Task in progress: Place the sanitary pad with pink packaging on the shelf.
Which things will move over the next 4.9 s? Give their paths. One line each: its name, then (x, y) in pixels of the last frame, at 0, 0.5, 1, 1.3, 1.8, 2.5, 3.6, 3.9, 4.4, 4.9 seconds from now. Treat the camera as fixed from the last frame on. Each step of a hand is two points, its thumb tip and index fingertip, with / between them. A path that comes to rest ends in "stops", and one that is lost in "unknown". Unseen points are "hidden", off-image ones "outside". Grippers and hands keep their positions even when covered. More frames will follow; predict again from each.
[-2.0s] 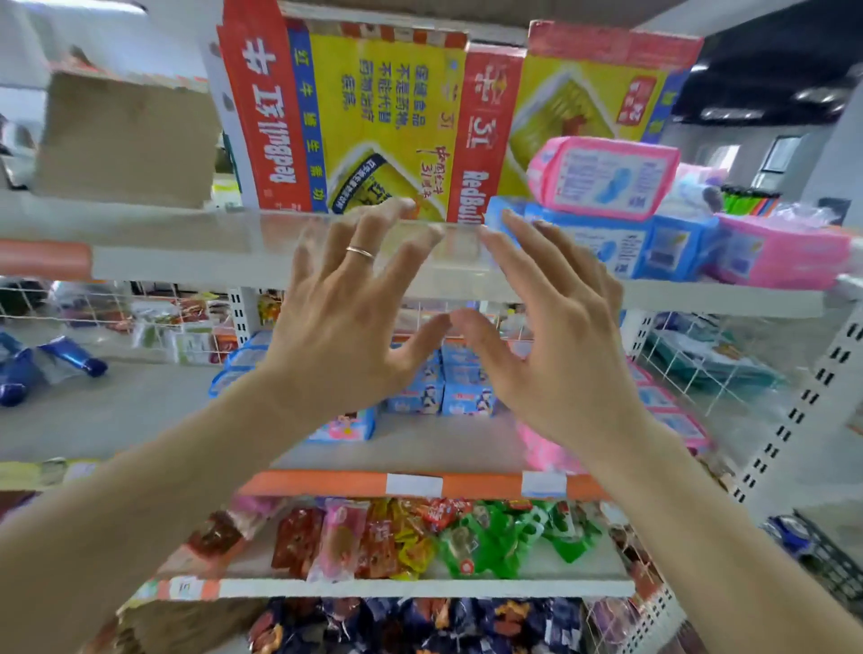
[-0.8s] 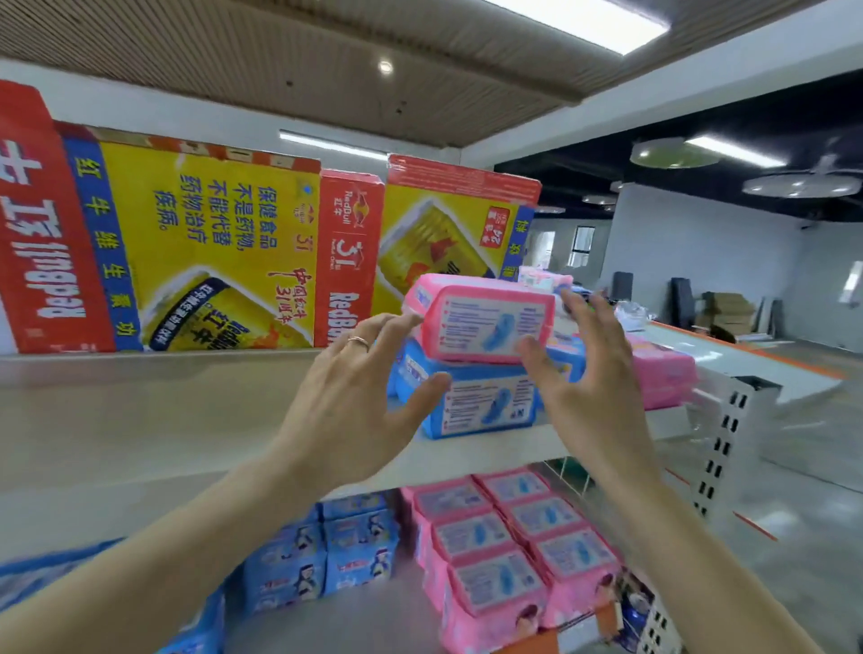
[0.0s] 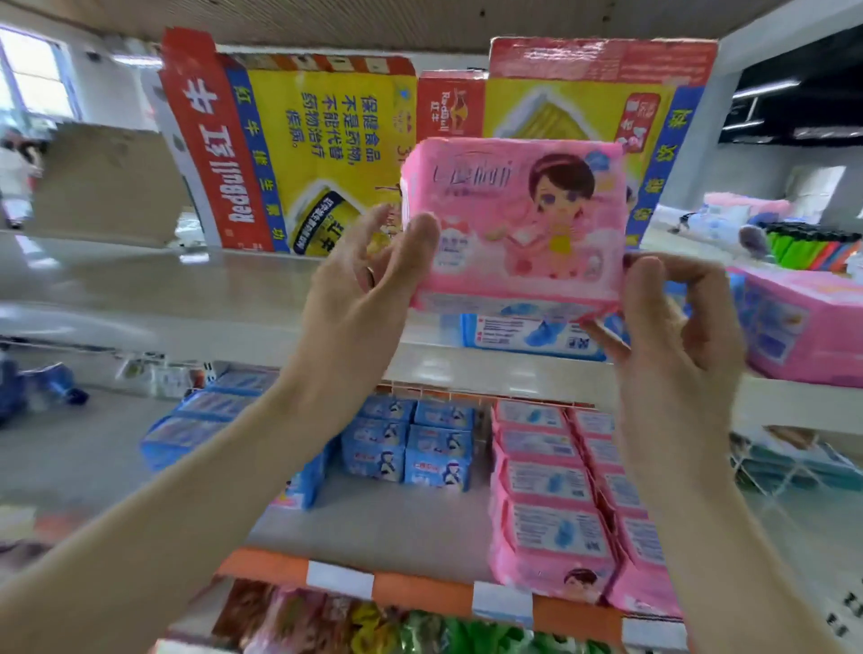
pink sanitary pad pack: (515, 227) (399, 509) outside outside outside outside (568, 611) (572, 534) (599, 450) (623, 406)
left hand: (446, 223)/(434, 225) (329, 595)/(301, 480) outside outside outside outside (551, 640)/(533, 606) (563, 558)/(533, 516) (566, 479)/(549, 466) (593, 430)/(585, 418)
right hand: (640, 253)/(635, 280) (458, 594)/(487, 519) outside outside outside outside (617, 644)/(626, 627) (602, 571)/(610, 565) (624, 479)/(626, 462) (640, 428)/(649, 436)

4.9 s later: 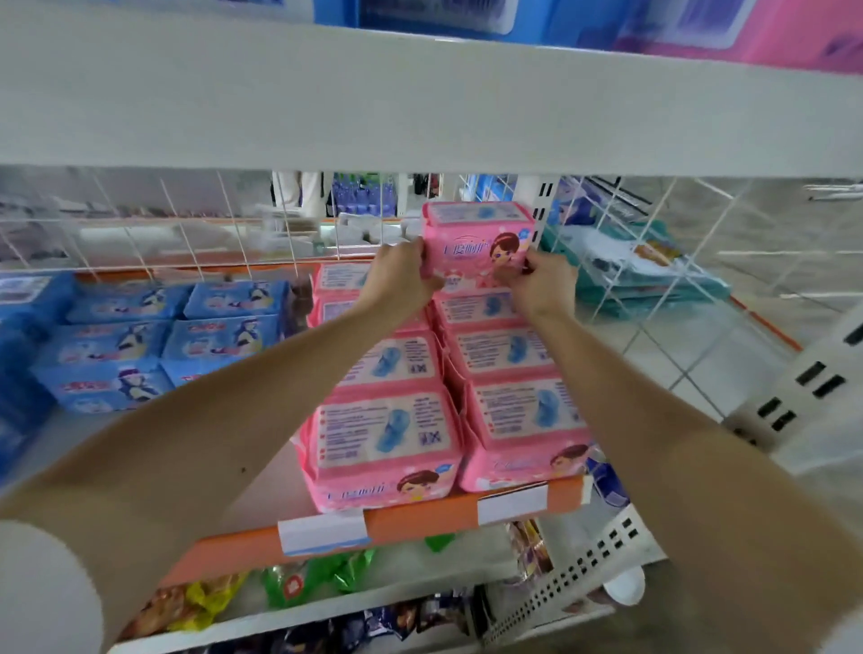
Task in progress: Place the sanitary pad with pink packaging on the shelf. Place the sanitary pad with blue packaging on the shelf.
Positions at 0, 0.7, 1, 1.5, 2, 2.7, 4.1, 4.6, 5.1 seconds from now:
large blue sanitary pad pack: (243, 9) (243, 9) (243, 9) (243, 9) (243, 9) (243, 9) (263, 27) outside (160, 49)
left hand: (440, 283)/(429, 269) (436, 270)/(423, 265) (446, 263)/(428, 277) (445, 259)/(422, 268) (429, 339)/(422, 284) (407, 558)/(393, 427) unknown
right hand: (496, 270)/(506, 277) (498, 261)/(509, 263) (499, 257)/(500, 263) (495, 251)/(499, 266) (445, 324)/(470, 280) (446, 497)/(482, 368) outside unknown

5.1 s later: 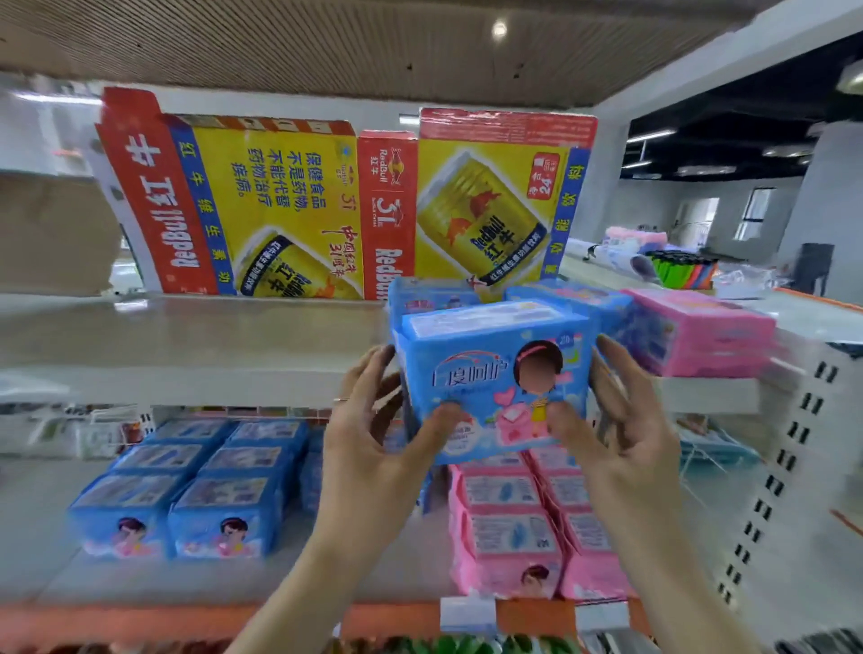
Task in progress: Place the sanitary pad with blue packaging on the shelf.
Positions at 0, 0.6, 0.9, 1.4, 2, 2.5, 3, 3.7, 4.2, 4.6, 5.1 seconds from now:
large blue sanitary pad pack: (494, 380) outside outside outside outside outside (216, 614) (186, 618) (63, 601) (99, 555) (125, 544)
left hand: (466, 407)/(417, 344) outside outside outside outside outside (113, 607)/(134, 592) (77, 635)/(107, 621) outside (15, 599)/(18, 538) (53, 581)/(55, 524)
right hand: (555, 412)/(594, 340) outside/(580, 642) outside outside (187, 620)/outside (165, 652)/outside (261, 579)/(238, 589) (239, 583)/(221, 585) (76, 599)/(84, 568) (96, 591)/(119, 550) (132, 572)/(159, 543)

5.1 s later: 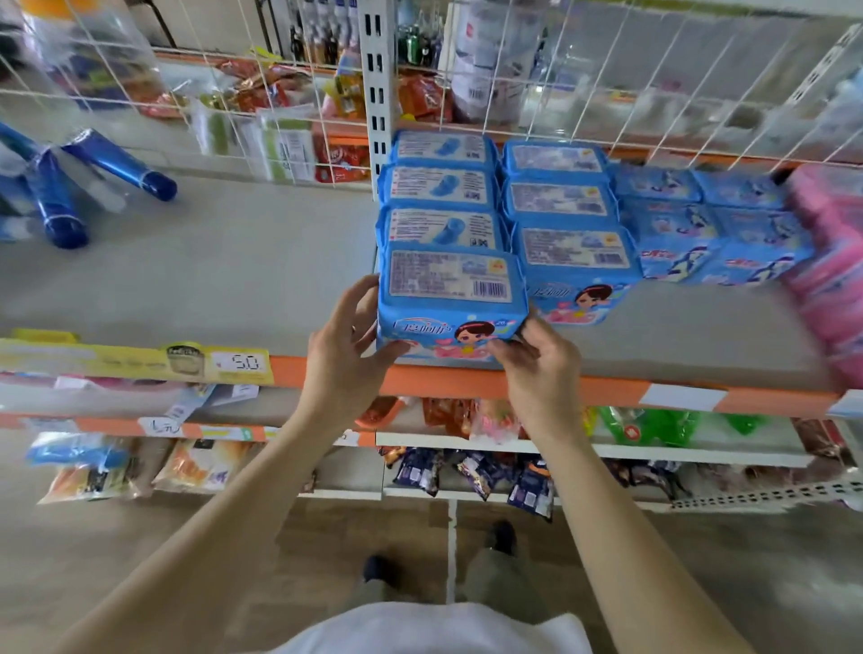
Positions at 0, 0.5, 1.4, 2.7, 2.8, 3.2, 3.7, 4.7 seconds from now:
left hand: (404, 344)/(377, 278) (397, 356)/(372, 292) (396, 376)/(363, 328) outside outside outside outside outside
right hand: (490, 340)/(503, 309) (482, 347)/(496, 316) (509, 367)/(544, 314) outside outside outside unknown

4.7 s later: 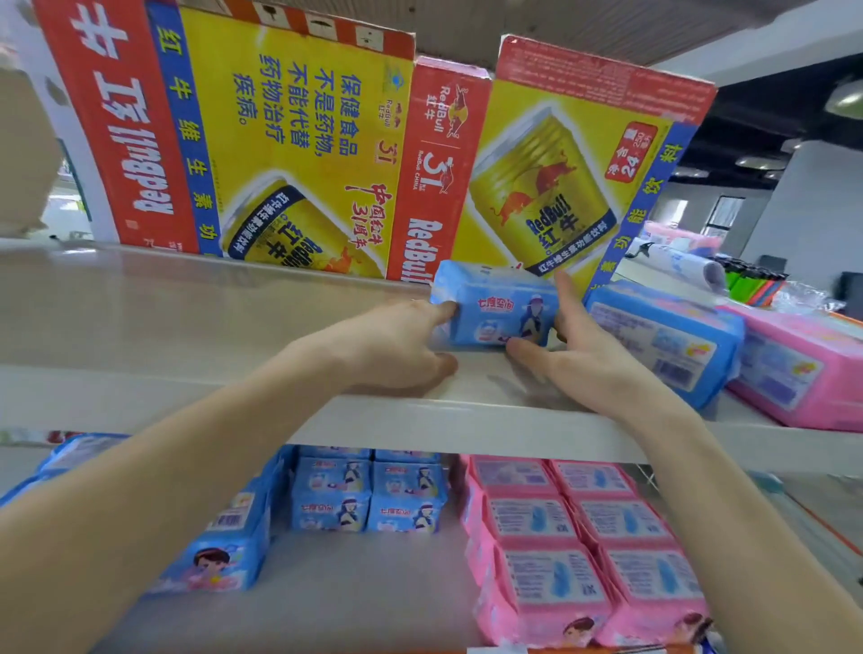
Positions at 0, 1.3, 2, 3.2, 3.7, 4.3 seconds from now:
small blue sanitary pad pack: (495, 306) (438, 582) outside outside (333, 587) (362, 549)
left hand: (454, 358)/(456, 298) outside/(347, 611) outside outside outside/(214, 630) (292, 592)/(280, 549)
right hand: (505, 337)/(554, 257) outside/(508, 585) outside outside outside/(320, 633) (348, 591)/(370, 544)

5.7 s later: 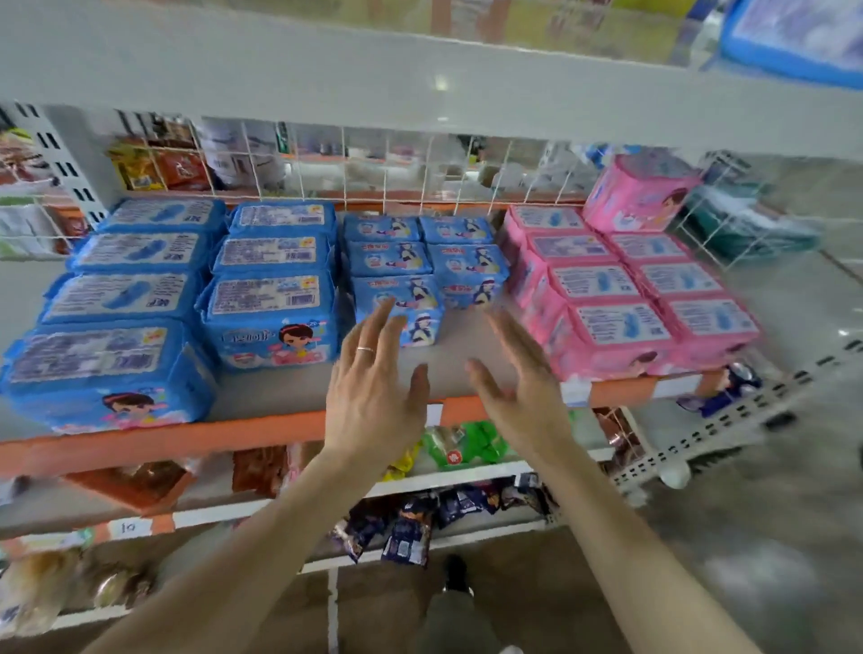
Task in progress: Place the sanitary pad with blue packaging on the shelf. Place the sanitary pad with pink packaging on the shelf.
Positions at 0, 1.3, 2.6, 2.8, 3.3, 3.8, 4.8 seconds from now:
pink sanitary pad pack: outside outside outside outside (718, 374) (564, 476) (697, 484)
left hand: (423, 366)/(403, 315) outside outside outside (811, 441)/(647, 368) (647, 608)/(500, 493) (777, 568)/(638, 473)
right hand: (465, 358)/(486, 311) outside outside outside (803, 474)/outside (743, 519)/(665, 524) (838, 525)/(769, 446)

